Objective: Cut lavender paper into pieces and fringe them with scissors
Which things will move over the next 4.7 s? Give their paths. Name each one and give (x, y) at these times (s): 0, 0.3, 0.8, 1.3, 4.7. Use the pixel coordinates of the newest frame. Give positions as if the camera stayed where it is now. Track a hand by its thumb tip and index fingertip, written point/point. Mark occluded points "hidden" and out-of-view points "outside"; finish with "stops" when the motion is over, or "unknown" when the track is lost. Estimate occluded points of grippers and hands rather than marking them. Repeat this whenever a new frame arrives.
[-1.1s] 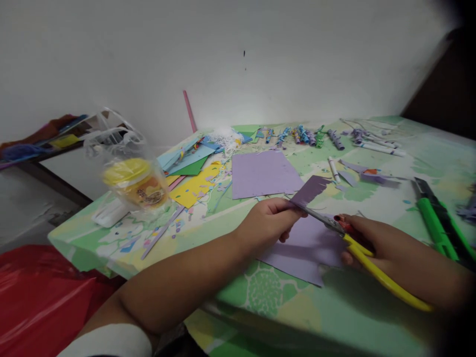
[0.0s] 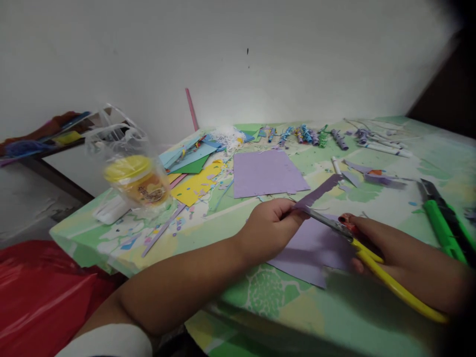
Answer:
yellow and red handled scissors: (354, 241) (353, 241) (353, 242) (353, 241) (327, 214)
small lavender paper strip: (318, 192) (314, 193) (315, 192) (310, 191) (379, 198)
notched lavender paper sheet: (311, 251) (311, 251) (311, 251) (311, 251) (298, 243)
left hand: (309, 213)/(307, 223) (311, 216)/(307, 226) (309, 218)/(309, 226) (311, 218)/(313, 224) (277, 230)/(273, 213)
right hand: (340, 254)/(341, 242) (340, 259)/(340, 241) (340, 259)/(342, 245) (341, 256)/(344, 246) (323, 226)/(329, 215)

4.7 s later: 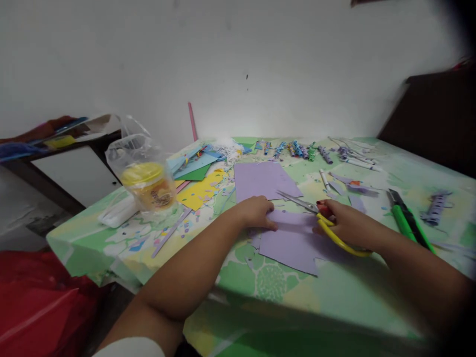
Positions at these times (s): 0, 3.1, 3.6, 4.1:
yellow and red handled scissors: (319, 215) hidden (340, 204) (340, 208)
notched lavender paper sheet: (296, 241) (297, 130) (277, 132) (287, 146)
left hand: (277, 230)/(273, 216) (271, 175)/(261, 189) (262, 167)/(251, 178) (260, 175)/(248, 179)

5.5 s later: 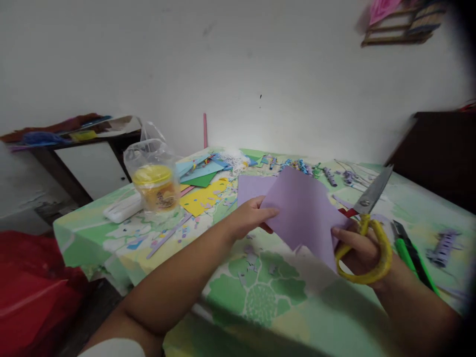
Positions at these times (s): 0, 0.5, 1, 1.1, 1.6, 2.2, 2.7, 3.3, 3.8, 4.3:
yellow and red handled scissors: hidden hidden hidden (339, 239) (309, 245) (312, 243) (315, 242) stops
notched lavender paper sheet: (303, 213) (314, 195) (275, 171) (272, 173) (273, 172) (261, 179) (260, 184) (259, 184) (263, 187) (264, 190)
left hand: (282, 212)/(281, 209) (301, 215)/(301, 223) (272, 192)/(270, 194) (266, 188)/(262, 189) (274, 196)/(268, 191) (279, 200)/(273, 194) (281, 203)/(280, 197) (280, 202)/(278, 196) (284, 204)/(280, 199) (285, 203)/(282, 199)

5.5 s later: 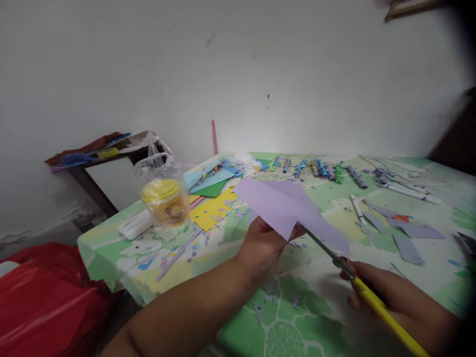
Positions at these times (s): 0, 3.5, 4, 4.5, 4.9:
yellow and red handled scissors: (355, 280) outside (429, 246) (386, 258) (389, 267)
notched lavender paper sheet: (286, 209) (355, 253) (347, 206) (378, 89) outside
left hand: (307, 226)/(299, 215) (322, 256)/(318, 242) (301, 222)/(301, 215) (313, 121)/(307, 142) (392, 140)/(377, 163)
right hand: (341, 290)/(329, 276) (415, 249)/(424, 247) unknown

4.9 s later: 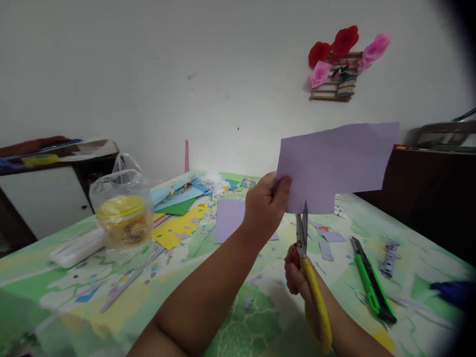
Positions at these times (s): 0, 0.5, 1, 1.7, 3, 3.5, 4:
yellow and red handled scissors: (304, 260) (301, 262) (298, 263) (295, 265) hidden (387, 237) hidden
notched lavender paper sheet: (335, 164) (349, 170) (351, 174) (350, 179) (295, 227) (313, 216) (301, 190)
left hand: (289, 179)/(286, 190) (288, 185)/(287, 198) (290, 186)/(289, 199) (293, 189)/(291, 200) (281, 200)/(281, 194) (293, 215)/(289, 219) (278, 195)/(281, 201)

